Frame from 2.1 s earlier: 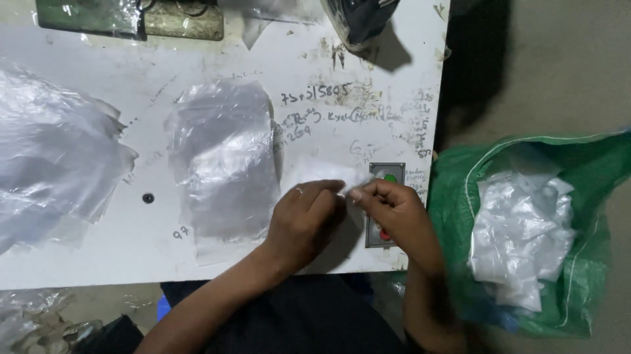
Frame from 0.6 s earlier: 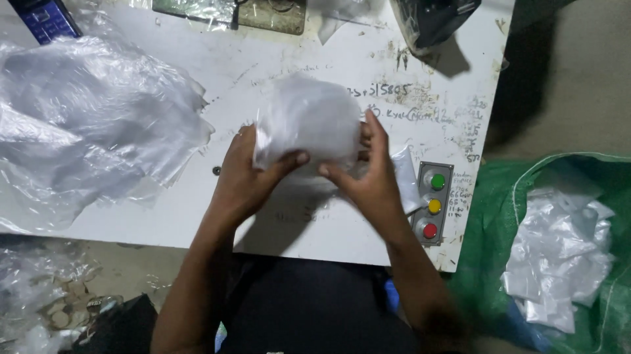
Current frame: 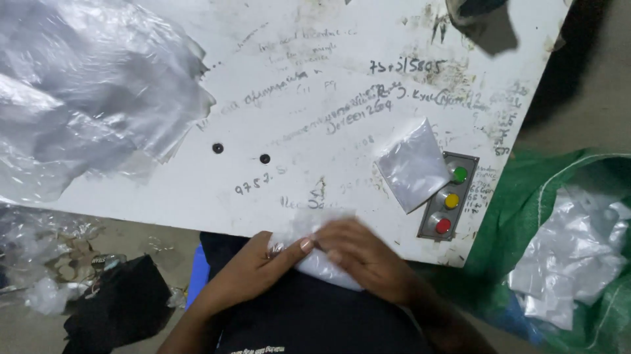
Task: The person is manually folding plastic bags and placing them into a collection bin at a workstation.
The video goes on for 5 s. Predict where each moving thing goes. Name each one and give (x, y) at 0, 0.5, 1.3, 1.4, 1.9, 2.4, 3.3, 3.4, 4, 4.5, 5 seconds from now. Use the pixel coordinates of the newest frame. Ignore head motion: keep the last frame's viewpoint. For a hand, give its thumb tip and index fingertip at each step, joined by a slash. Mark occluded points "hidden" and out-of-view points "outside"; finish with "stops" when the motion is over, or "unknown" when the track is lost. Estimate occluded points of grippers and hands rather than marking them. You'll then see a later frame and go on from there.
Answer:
stack of clear plastic bags: (317, 251) (328, 217) (380, 186) (380, 187) (379, 196) (344, 203) (345, 194) (340, 195) (343, 179) (378, 179) (372, 190)
single clear wrapper bag: hidden hidden hidden (167, 97) (187, 145) (219, 152) (287, 169) (282, 169) (286, 152) (296, 142) (288, 152)
left hand: (309, 243)/(288, 263) (306, 204)/(282, 176) (184, 107)/(156, 114) (171, 103)/(162, 111) (195, 146)/(192, 146) (229, 156)/(214, 164) (261, 156)/(272, 167) (259, 160)/(263, 168) (293, 176)/(294, 171) (294, 170)/(282, 167) (271, 162)/(267, 169)
right hand: (331, 254)/(312, 243) (343, 217)/(338, 215) (367, 192)/(389, 159) (364, 196)/(396, 161) (365, 200)/(406, 166) (326, 217)/(335, 181) (331, 200)/(342, 177) (326, 206)/(338, 182) (327, 187)/(336, 163) (361, 175)/(366, 156) (346, 200)/(362, 174)

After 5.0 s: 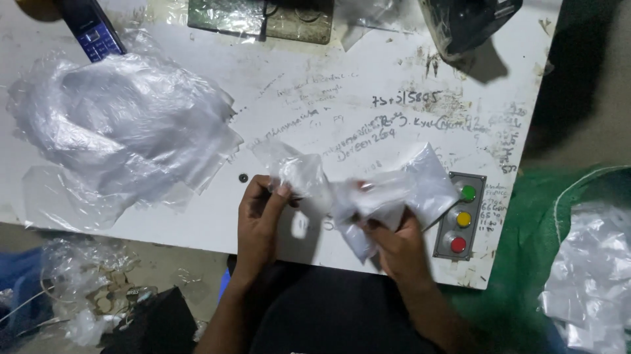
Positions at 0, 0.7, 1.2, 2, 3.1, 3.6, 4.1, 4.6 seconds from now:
stack of clear plastic bags: (375, 206) (360, 201) (349, 204) (345, 201) (329, 185) (329, 245) (329, 242) (282, 186)
single clear wrapper bag: (301, 177) (311, 175) (311, 193) (316, 171) (331, 178) (330, 240) (330, 239) (282, 186)
left hand: (286, 186)/(283, 192) (314, 186)/(317, 192) (311, 186)/(320, 193) (338, 195)/(305, 209) (323, 173)/(331, 143) (318, 226)/(318, 211) (321, 216)/(313, 210) (292, 215)/(292, 215)
right hand: (353, 218)/(367, 195) (354, 209)/(365, 191) (342, 214)/(346, 188) (342, 202)/(357, 181) (345, 177)/(347, 147) (336, 227)/(340, 213) (336, 214)/(337, 208) outside

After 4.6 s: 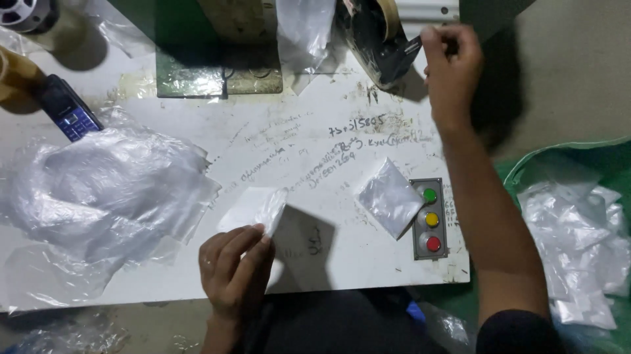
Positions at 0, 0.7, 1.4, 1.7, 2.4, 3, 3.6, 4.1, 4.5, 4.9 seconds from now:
small folded plastic bag packet: (389, 198) (389, 198) (389, 198) (383, 212) hidden hidden hidden hidden hidden hidden
stack of clear plastic bags: (254, 216) (289, 222) (386, 195) (381, 191) hidden hidden hidden hidden hidden hidden
single clear wrapper bag: (254, 216) (289, 222) (386, 195) (381, 191) hidden hidden hidden hidden hidden hidden
stack of clear plastic bags: hidden hidden hidden hidden (312, 33) (312, 33) (314, 18) (397, 154) (342, 249) (317, 299)
stack of clear plastic bags: hidden hidden hidden hidden hidden hidden outside (290, 198) (282, 173) (282, 173)
left hand: (268, 241)/(267, 240) (312, 237)/(309, 243) (329, 233)/(325, 217) (329, 233)/(323, 224) (330, 240)/(328, 230) (84, 51)/(124, 69) outside/(73, 0) (281, 163)/(266, 136) (295, 255)/(288, 220) (301, 291)/(293, 305)
right hand: (428, 33)/(437, 33) (364, 173)/(370, 187) (380, 207)/(389, 201) (380, 192)/(400, 176) (533, 236)/(540, 224) (369, 97)/(378, 84) (322, 52)/(365, 41) (412, 165)/(433, 142) (384, 294)/(363, 287) (331, 325)/(321, 285)

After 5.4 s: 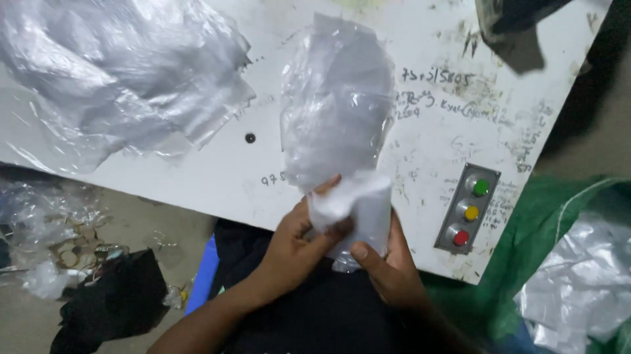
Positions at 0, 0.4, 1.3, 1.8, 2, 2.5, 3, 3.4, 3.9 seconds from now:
stack of clear plastic bags: (355, 216) (437, 183) (416, 196) (369, 214) (400, 201) (421, 189) (425, 187) (437, 167) (423, 170)
single clear wrapper bag: hidden hidden (222, 110) (321, 182) (349, 185) (405, 165) (420, 183) (432, 165) (425, 165)
left hand: (346, 225)/(349, 207) (303, 291)/(316, 287) (218, 115)/(215, 120) (324, 194)/(318, 191) (346, 162)/(351, 180) (435, 200)/(426, 196) (466, 230)/(469, 215) (435, 200)/(442, 165) (414, 166)/(417, 154)
right hand: (354, 243)/(361, 206) (420, 196)/(432, 173) (400, 206)/(421, 182) (370, 225)/(378, 189) (406, 209)/(406, 194) (416, 215)/(430, 187) (450, 212)/(446, 199) (442, 185)/(458, 170) (396, 224)/(407, 198)

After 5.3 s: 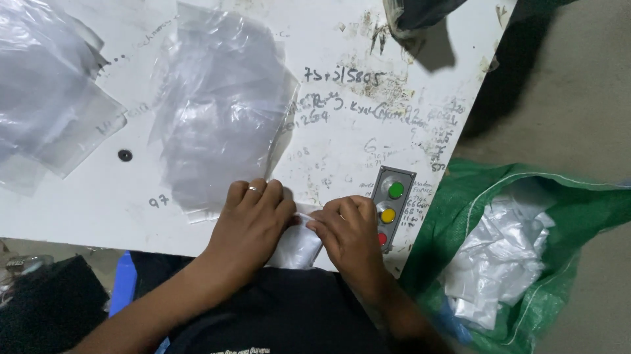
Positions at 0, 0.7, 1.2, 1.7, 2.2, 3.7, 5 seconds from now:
stack of clear plastic bags: (296, 243) (299, 241) (330, 201) (324, 194) (348, 206) hidden hidden
stack of clear plastic bags: (225, 108) (225, 108) (225, 108) (225, 108) (225, 108) (270, 135) (252, 221)
single clear wrapper bag: (296, 241) (299, 239) (330, 201) (324, 194) (348, 206) hidden hidden
left hand: (293, 215)/(285, 211) (294, 210)/(282, 204) (327, 234)/(321, 234) (333, 227)/(331, 232) (351, 234)/(348, 232) (250, 179)/(226, 171) (256, 227)/(249, 201)
right hand: (309, 222)/(311, 215) (304, 218)/(314, 206) (501, 13)/(505, 13) (442, 46)/(452, 74) (360, 218)/(367, 228) (296, 234)/(356, 159) (269, 239)/(273, 209)

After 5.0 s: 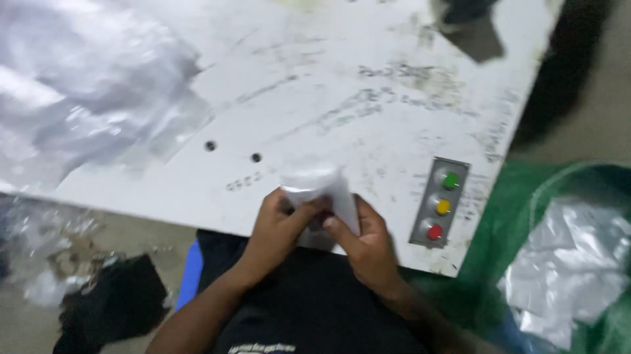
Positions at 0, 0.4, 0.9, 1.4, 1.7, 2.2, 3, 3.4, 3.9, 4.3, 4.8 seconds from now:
stack of clear plastic bags: (317, 199) (368, 188) (362, 198) (357, 201) (346, 199) (339, 193) (322, 175) (343, 164) (328, 152) (322, 180) (310, 222)
single clear wrapper bag: hidden hidden (174, 111) (184, 130) (230, 151) (297, 184) (288, 151) (336, 165) (328, 147) (322, 176) (310, 218)
left hand: (321, 204)/(315, 181) (220, 146)/(215, 150) (186, 127)/(176, 128) (185, 131)/(183, 139) (210, 135)/(211, 148) (288, 152)/(301, 173) (322, 184)/(320, 179) (330, 183)/(329, 160) (317, 152)/(329, 132) (319, 177)/(318, 168) (304, 197)/(302, 185)
right hand: (336, 212)/(337, 187) (352, 192)/(355, 171) (352, 201)/(363, 177) (352, 202)/(357, 186) (348, 204)/(351, 195) (339, 199)/(343, 182) (331, 198)/(322, 185) (383, 168)/(374, 155) (347, 152)/(348, 131) (325, 207)/(338, 170) (323, 198)/(326, 193)

